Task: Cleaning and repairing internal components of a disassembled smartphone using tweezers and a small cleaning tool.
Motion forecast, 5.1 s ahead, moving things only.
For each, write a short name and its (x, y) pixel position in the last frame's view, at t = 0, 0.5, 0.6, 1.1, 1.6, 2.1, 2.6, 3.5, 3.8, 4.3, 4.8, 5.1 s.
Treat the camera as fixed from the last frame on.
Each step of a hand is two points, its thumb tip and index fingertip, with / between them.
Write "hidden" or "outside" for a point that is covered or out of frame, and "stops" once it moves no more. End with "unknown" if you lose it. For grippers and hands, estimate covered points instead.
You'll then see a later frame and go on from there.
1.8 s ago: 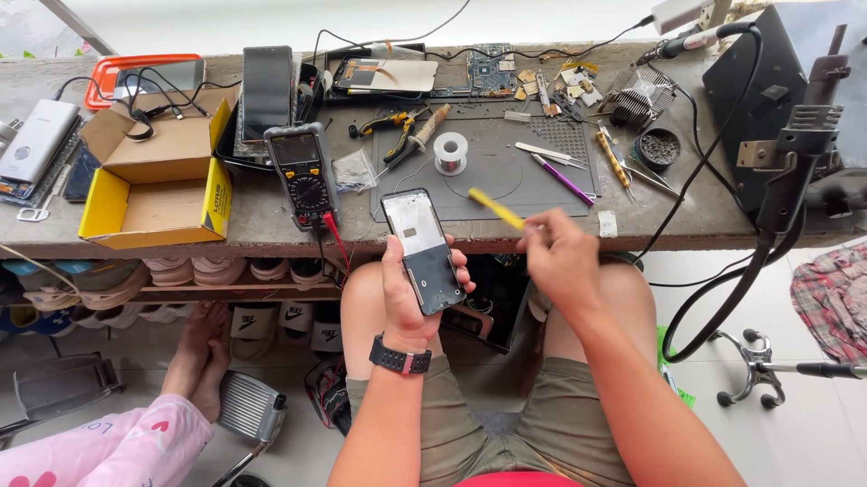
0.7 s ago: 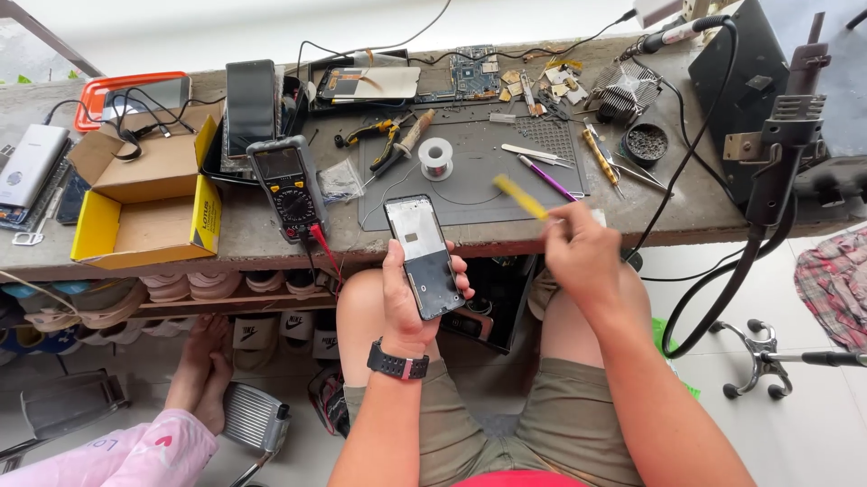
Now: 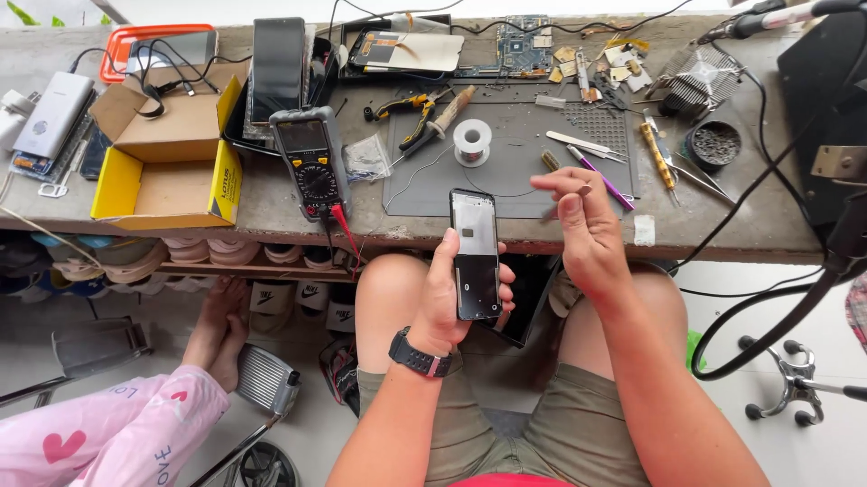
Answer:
slim metal tweezers: (566, 202) (527, 223) (529, 229) (530, 227) (529, 227) (529, 224) (542, 199) (524, 216) stops
right hand: (570, 193)/(538, 180) (507, 220)/(513, 215) (509, 225)/(513, 224) (509, 227)/(514, 221) (506, 226)/(512, 223) (509, 223)/(512, 219) (520, 203)/(528, 193) (514, 217)/(507, 218) (510, 221)/(503, 222) (512, 219)/(505, 221) (510, 222)/(502, 221) (517, 219)/(507, 217)

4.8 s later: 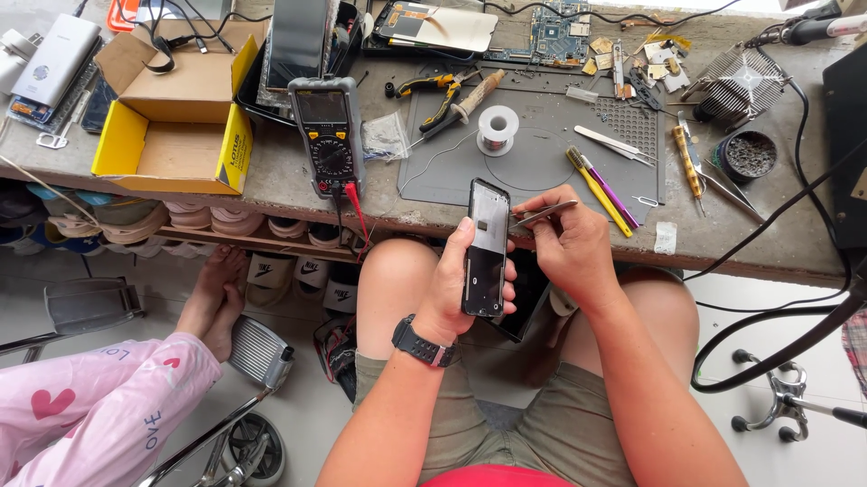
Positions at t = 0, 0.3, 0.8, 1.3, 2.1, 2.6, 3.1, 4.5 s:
slim metal tweezers: (545, 212) (545, 209) (551, 206) (580, 190) (547, 203) stops
right hand: (530, 217)/(523, 216) (537, 214)/(528, 212) (537, 210)/(533, 207) (560, 191)/(562, 185) (527, 211)/(523, 205) stops

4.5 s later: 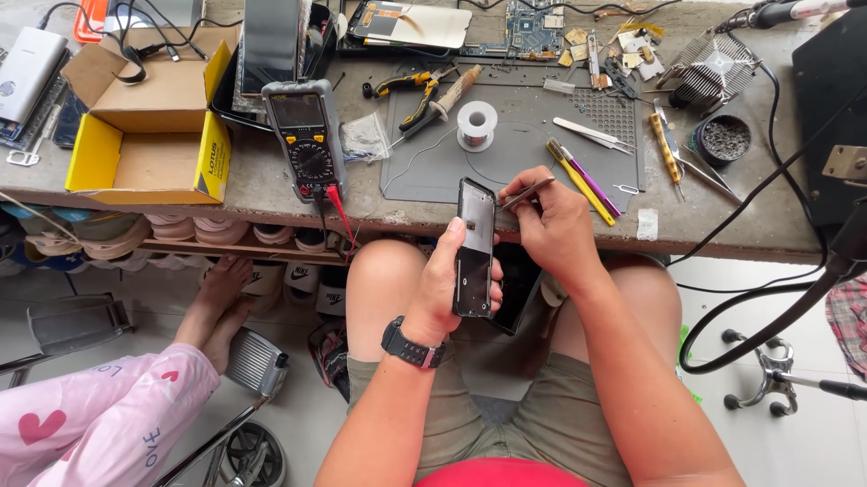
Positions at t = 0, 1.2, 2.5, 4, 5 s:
slim metal tweezers: (526, 192) (524, 193) (554, 187) (532, 194) (532, 207)
left hand: (459, 222)/(499, 242) (462, 231)/(496, 248) (458, 221)/(499, 242) (453, 220)/(499, 242) (436, 216)/(504, 236)
right hand: (509, 202)/(504, 198) (515, 201)/(510, 197) (527, 196)/(534, 179) (508, 200)/(515, 198) (508, 206)/(521, 205)

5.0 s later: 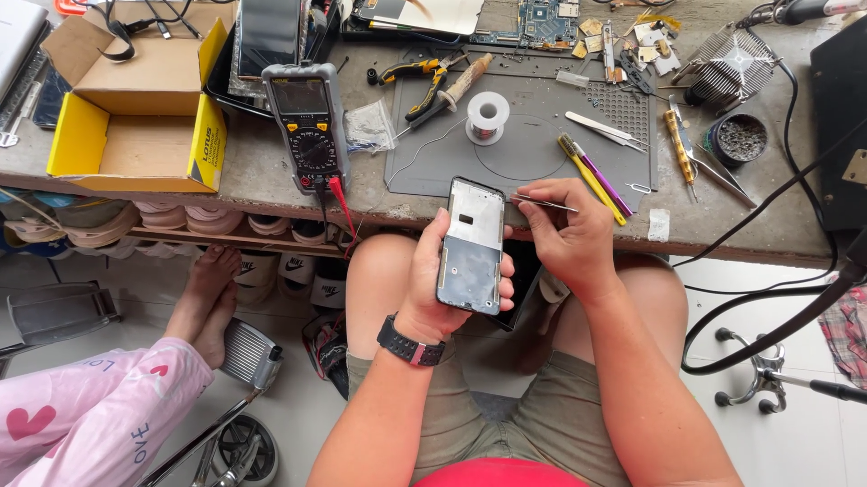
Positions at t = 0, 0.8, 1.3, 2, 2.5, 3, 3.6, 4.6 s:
disassembled smartphone frame: (471, 245) (477, 244) (471, 243) (468, 242) (466, 242) (464, 241) (490, 215) (475, 223)
slim metal tweezers: (543, 203) (536, 210) (542, 206) (537, 202) (542, 197) (568, 185) (579, 185) (589, 177)
left hand: (442, 210)/(513, 232) (444, 212)/(513, 228) (441, 212)/(509, 227) (438, 211)/(510, 225) (437, 210)/(506, 225) (436, 208)/(505, 226) (515, 239)/(459, 208) (445, 193)/(514, 235)
right hand: (518, 202)/(533, 201) (519, 204)/(525, 209) (521, 201)/(530, 204) (517, 195)/(525, 201) (522, 193)/(530, 197) (544, 183)/(554, 178) (559, 180)/(565, 173) (546, 189)/(542, 175)

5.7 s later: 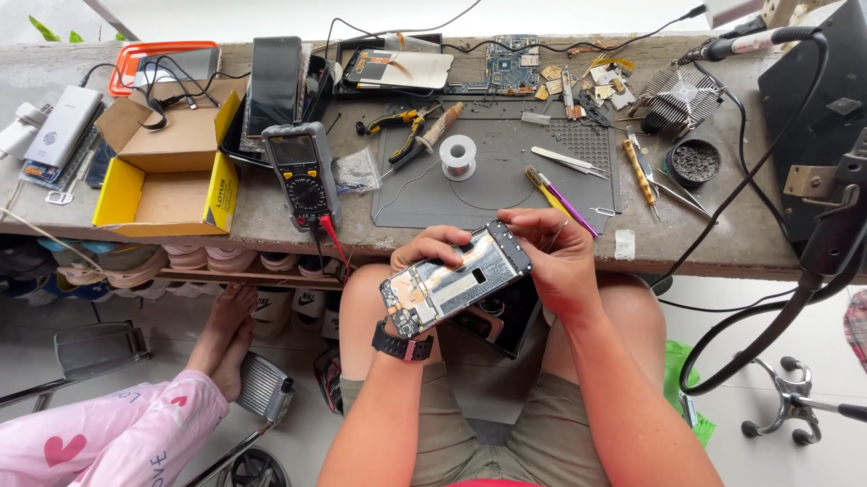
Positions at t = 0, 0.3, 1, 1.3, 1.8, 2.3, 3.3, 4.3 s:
disassembled smartphone frame: (455, 279) (460, 284) (461, 281) (461, 280) (461, 277) (463, 278) (431, 245) (432, 243)
slim metal tweezers: (557, 235) hidden hidden hidden hidden hidden (546, 209) (521, 211)
left hand: (462, 290)/(453, 262) (480, 297)/(467, 270) (480, 292)/(466, 268) (479, 292)/(465, 266) (478, 281)/(468, 253) (480, 278)/(464, 242) (472, 251)/(423, 219) (465, 242)/(426, 222)
right hand: (507, 239)/(517, 223) (510, 242)/(523, 231) (509, 245)/(521, 233) (507, 243)/(519, 233) (498, 246)/(509, 224) (498, 243)/(507, 224) (570, 194)/(539, 184) (502, 212)/(505, 206)

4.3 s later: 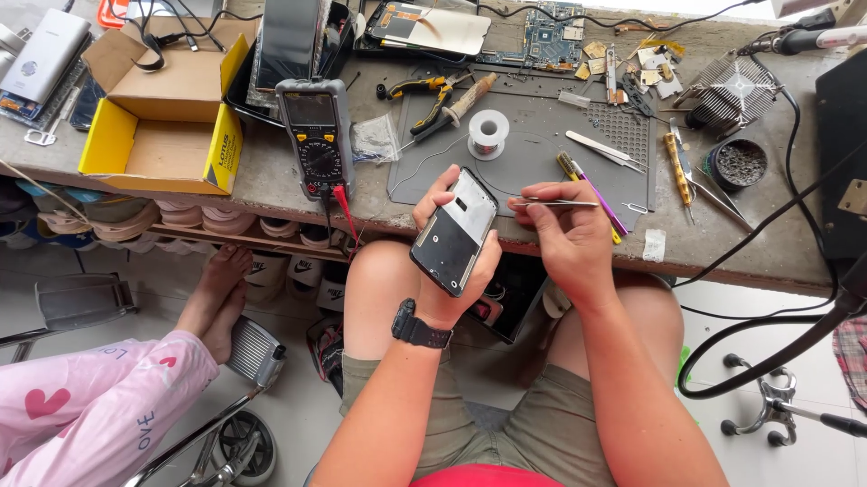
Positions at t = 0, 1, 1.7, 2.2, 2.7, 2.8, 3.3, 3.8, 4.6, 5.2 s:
disassembled smartphone frame: (455, 230) (437, 235) (455, 231) (459, 231) (464, 233) (463, 232) (462, 226) (448, 210) (440, 197) (442, 198)
slim metal tweezers: (555, 203) (603, 187) (541, 224) (535, 210) (535, 207) (533, 208) (533, 203) (529, 209) (535, 215) (543, 202)
left hand: (490, 231)/(452, 207) (487, 235)/(431, 203) (497, 239)/(450, 204) (497, 231)/(456, 204) (498, 231)/(464, 205) (499, 229)/(463, 204) (493, 229)/(463, 200) (481, 218)/(445, 182) (477, 212)/(450, 163) (479, 214)/(454, 164)
right hand: (534, 202)/(539, 197) (568, 188)/(574, 187) (517, 219)/(526, 217) (517, 209)/(525, 208) (514, 206)/(521, 204) (513, 205)/(521, 206) (514, 199)/(520, 202) (508, 203)/(514, 209) (512, 210)/(519, 211) (519, 201)/(523, 200)

